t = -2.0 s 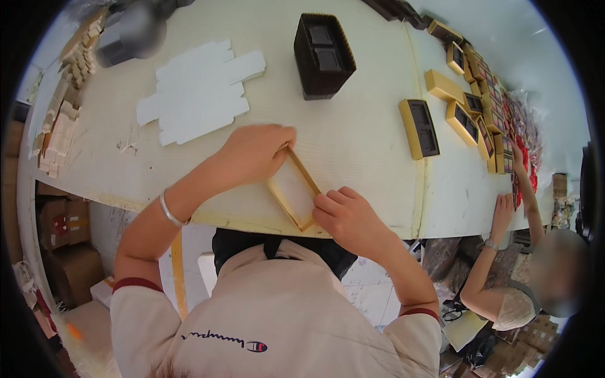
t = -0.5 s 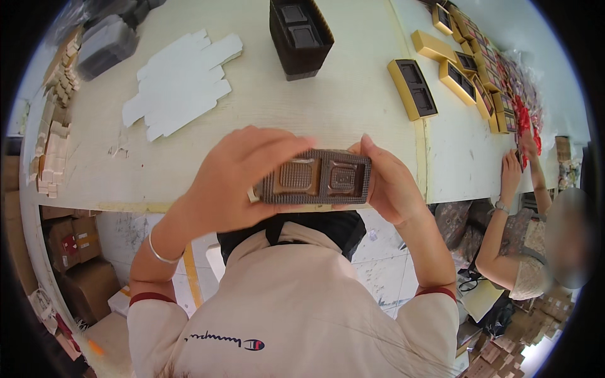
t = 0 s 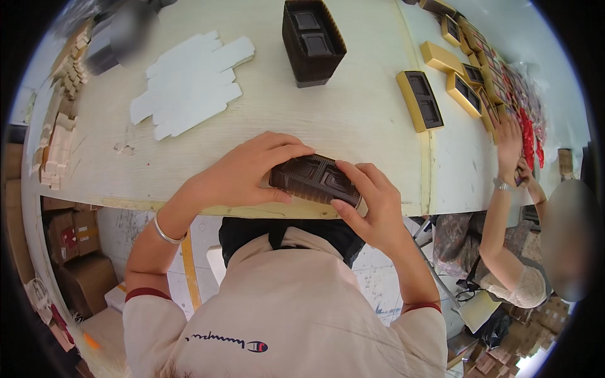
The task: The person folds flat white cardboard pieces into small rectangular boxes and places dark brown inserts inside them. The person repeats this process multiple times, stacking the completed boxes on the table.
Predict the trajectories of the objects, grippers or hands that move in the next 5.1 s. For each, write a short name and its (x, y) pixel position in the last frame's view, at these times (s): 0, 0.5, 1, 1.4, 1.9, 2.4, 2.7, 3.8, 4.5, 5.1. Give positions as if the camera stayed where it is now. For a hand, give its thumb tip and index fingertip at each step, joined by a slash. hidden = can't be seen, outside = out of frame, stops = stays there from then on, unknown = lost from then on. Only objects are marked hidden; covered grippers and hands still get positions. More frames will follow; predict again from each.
gold and white cardboard box: (312, 192) (312, 188) (311, 185) (309, 180) (305, 183) (307, 177) (305, 178) (425, 128) stops
dark brown plastic insert: (315, 179) (313, 172) (311, 178) (309, 179) (305, 177) (309, 174) (306, 175) (431, 125) stops
gold and white cardboard box: (191, 85) (191, 85) (191, 85) (191, 85) (191, 85) (191, 85) (191, 85) (294, 194) (301, 175) (295, 189)
left hand: (289, 205)/(309, 152) (291, 195)/(314, 150) (297, 203)/(315, 157) (298, 202)/(311, 154) (294, 202)/(304, 153) (295, 207)/(316, 162) (295, 207)/(325, 166) (259, 245)/(270, 237) (287, 213)/(290, 196) (269, 169)/(286, 150)
right hand: (333, 200)/(340, 164) (334, 196)/(333, 165) (348, 199)/(338, 173) (334, 205)/(327, 172) (332, 197)/(325, 176) (340, 197)/(326, 176) (334, 199)/(322, 176) (317, 238)/(306, 232) (317, 209)/(317, 204) (331, 226)/(327, 199)

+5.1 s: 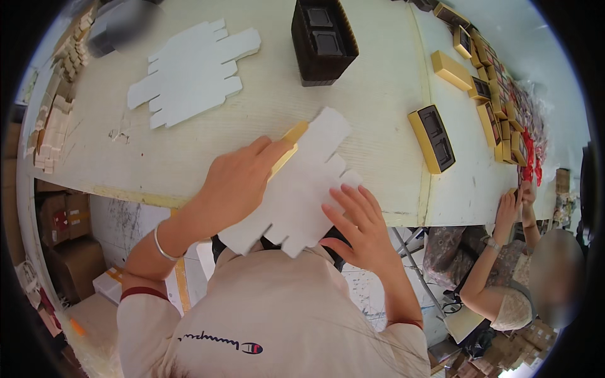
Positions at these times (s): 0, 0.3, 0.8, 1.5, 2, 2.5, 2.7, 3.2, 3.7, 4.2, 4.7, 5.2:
gold and white cardboard box: (293, 189) (313, 175) (307, 186) (307, 172) (316, 162) (320, 162) (317, 159) (323, 157) (326, 157) (336, 151) (335, 152) (322, 169)
left hand: (269, 167)/(288, 149) (296, 151)/(322, 138) (298, 167)/(322, 159) (273, 188)/(290, 176) (292, 214)/(298, 195) (306, 209)/(304, 209) (304, 211)/(306, 206) (308, 191)/(314, 181) (322, 211)/(322, 178) (309, 203)/(309, 185) (305, 193)/(310, 185) (284, 192)/(284, 183)
right hand: (327, 231)/(325, 205) (321, 206)/(320, 199) (303, 224)/(305, 210) (309, 217)/(308, 205) (309, 217)/(318, 213) (324, 222)/(312, 194) (334, 228)/(316, 204) (323, 204)/(324, 195) (319, 210)/(323, 181) (320, 203)/(325, 180) (320, 201)/(325, 192) (346, 196)/(345, 185)

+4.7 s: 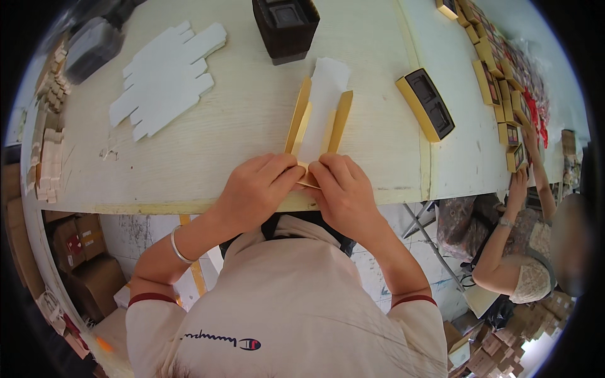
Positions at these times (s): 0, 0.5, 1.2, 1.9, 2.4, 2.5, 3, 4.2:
gold and white cardboard box: (318, 132) (307, 152) (294, 134) (292, 127) (291, 118) (290, 115) (284, 137) (291, 131)
left hand: (293, 180)/(296, 171) (270, 183)/(268, 174) (265, 195)/(273, 182) (291, 172)/(291, 165) (292, 162)/(292, 154) (291, 157)/(294, 147) (284, 179)/(288, 172) (281, 182)/(283, 174)
right hand: (311, 187)/(313, 176) (337, 177)/(333, 166) (319, 193)/(307, 176) (306, 184)/(300, 164) (306, 193)/(308, 175) (304, 184)/(306, 168) (308, 188)/(309, 178) (307, 180)/(303, 172)

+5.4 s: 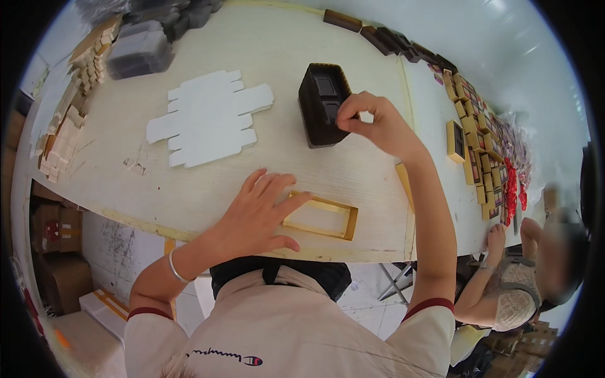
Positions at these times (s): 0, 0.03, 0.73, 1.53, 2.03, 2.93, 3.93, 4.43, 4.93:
gold and white cardboard box: (315, 216) (314, 215) (316, 218) (318, 220) (316, 216) (410, 175) stops
dark brown plastic insert: (329, 95) (329, 95) (335, 226) (322, 210) (318, 214) (414, 173) stops
gold and white cardboard box: (209, 117) (209, 117) hidden hidden hidden (209, 108) (298, 221) (306, 224) (311, 225)
left hand: (296, 248)/(303, 199) (298, 248)/(307, 197) (310, 238)/(328, 201) (296, 229)/(320, 204) (293, 249)/(323, 215) (181, 148)/(187, 138) (284, 245)/(285, 238) (289, 229)/(296, 213) (310, 207)/(320, 206)
right hand: (341, 124)/(342, 124) (343, 123)/(344, 123) (387, 215)/(376, 211) (342, 225)/(343, 214) (334, 242)/(337, 216) (368, 212)/(376, 193) (315, 246)/(315, 242) (309, 269)/(311, 236) (314, 244)/(320, 236)

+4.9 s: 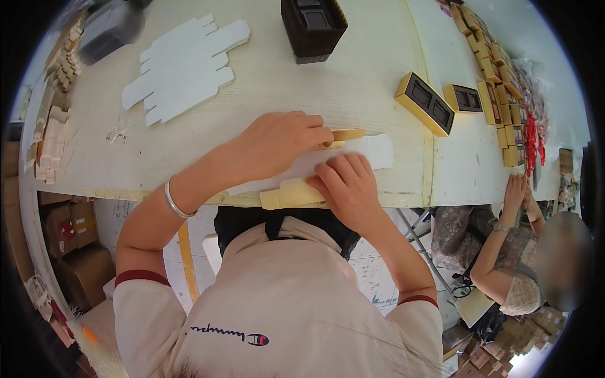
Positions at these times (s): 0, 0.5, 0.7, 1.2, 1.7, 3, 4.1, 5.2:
gold and white cardboard box: (310, 167) (311, 171) (311, 172) (302, 165) (309, 153) (307, 140) (313, 137) (314, 129)
left hand: (307, 146)/(319, 144) (299, 150)/(321, 152) (302, 153)/(320, 153) (285, 191)/(293, 163) (269, 200)/(278, 182) (304, 191)/(302, 190) (297, 190)/(301, 184) (291, 197)/(307, 177)
right hand: (317, 190)/(322, 180) (317, 208)/(312, 194) (318, 205)/(315, 196) (319, 178)/(314, 171) (334, 196)/(324, 183) (335, 216)/(317, 202) (325, 192)/(319, 184) (355, 181)/(331, 158)

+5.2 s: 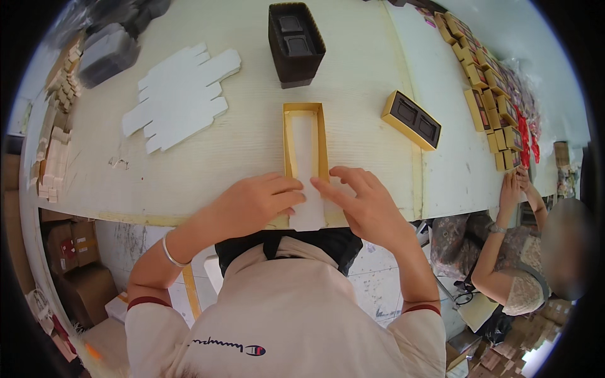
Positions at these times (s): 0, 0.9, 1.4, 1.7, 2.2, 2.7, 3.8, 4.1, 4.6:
gold and white cardboard box: (305, 153) (294, 150) (290, 172) (291, 171) (292, 166) (281, 177) (292, 165) (295, 161) (302, 153)
dark brown plastic insert: (295, 32) (295, 32) (295, 32) (295, 32) (295, 32) (295, 32) (309, 184) (304, 188) (298, 176)
left hand: (286, 218)/(300, 199) (298, 191)/(298, 185) (292, 223)/(291, 214) (289, 220)/(292, 198) (283, 213)/(287, 204) (277, 231)/(285, 208) (276, 217)/(283, 157) (276, 221)/(291, 170) (274, 199)/(283, 156)
right hand: (346, 199)/(322, 179) (309, 195)/(311, 188) (310, 225)/(301, 216) (305, 214)/(304, 201) (308, 212)/(302, 201) (325, 216)/(309, 213) (364, 175)/(346, 179) (357, 161)/(333, 173) (328, 188)/(325, 154)

